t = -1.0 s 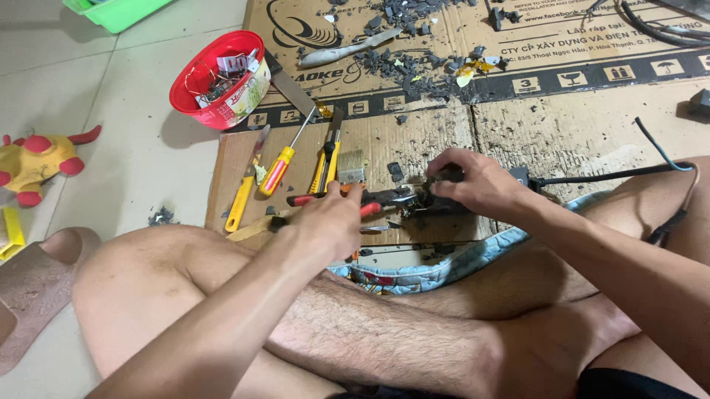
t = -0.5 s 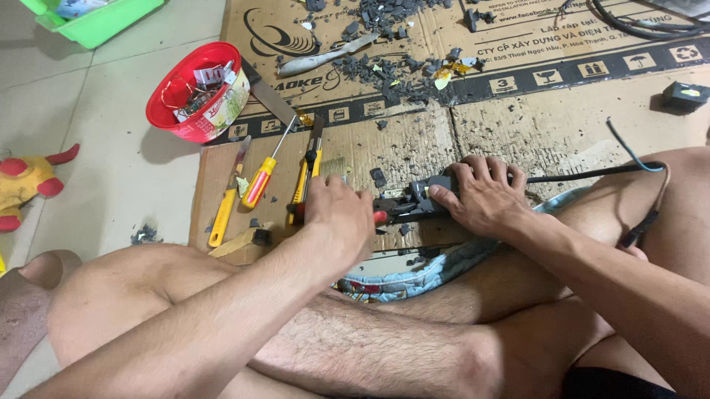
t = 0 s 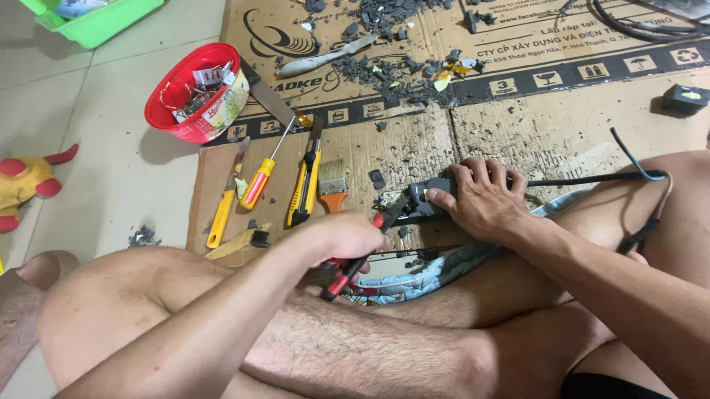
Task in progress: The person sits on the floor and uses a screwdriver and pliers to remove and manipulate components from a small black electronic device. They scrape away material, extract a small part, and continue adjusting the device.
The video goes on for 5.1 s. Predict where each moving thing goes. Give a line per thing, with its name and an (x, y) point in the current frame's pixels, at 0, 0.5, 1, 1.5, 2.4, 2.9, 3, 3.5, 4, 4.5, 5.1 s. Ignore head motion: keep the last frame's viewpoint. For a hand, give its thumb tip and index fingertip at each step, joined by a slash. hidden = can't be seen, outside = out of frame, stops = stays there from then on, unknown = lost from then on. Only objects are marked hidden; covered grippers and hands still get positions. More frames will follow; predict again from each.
red and black pliers: (375, 233) (379, 225) (389, 236) (327, 207) (339, 207) stops
yellow-handled knife: (229, 195) (229, 195) (229, 195) (229, 195) (229, 195) (229, 195) (229, 195) (232, 192) (249, 173) (388, 209) (394, 223)
yellow and red screwdriver: (266, 168) (266, 168) (266, 168) (266, 168) (266, 168) (266, 168) (266, 168) (266, 168) (268, 184) (264, 178) (264, 178)
small black component: hidden hidden (430, 186) (432, 208) (440, 208) (443, 200) (439, 198) (432, 204) (425, 209) (418, 213) (417, 213)
left hand: (375, 250)/(366, 252) (397, 232)/(394, 243) (402, 257)/(388, 267) (339, 228)/(320, 212) (328, 220)/(331, 213) (334, 255)/(340, 253) (339, 251)/(339, 253) (256, 216)/(241, 207) (260, 175)/(245, 178) (379, 227)/(390, 202) (397, 224)/(407, 210)
right hand: (429, 185)/(451, 171) (430, 182)/(444, 161) (431, 198)/(432, 182) (439, 202)/(437, 190) (445, 198)/(436, 198) (448, 193)/(439, 189) (445, 197)/(437, 190) (437, 205)/(430, 205) (430, 210)/(424, 208) stops

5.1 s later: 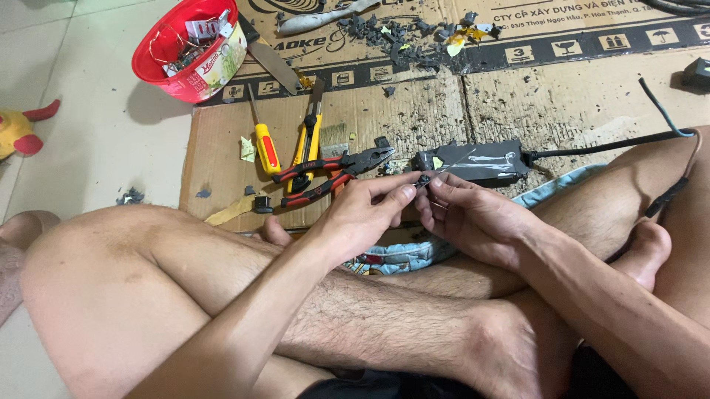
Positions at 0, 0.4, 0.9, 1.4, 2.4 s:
yellow-handled knife: (402, 186) (403, 188) (420, 186) stops
right hand: (432, 176)/(427, 181) (434, 179)/(426, 180) (436, 172)/(430, 191) (436, 178)/(426, 197) (433, 176)/(420, 200)

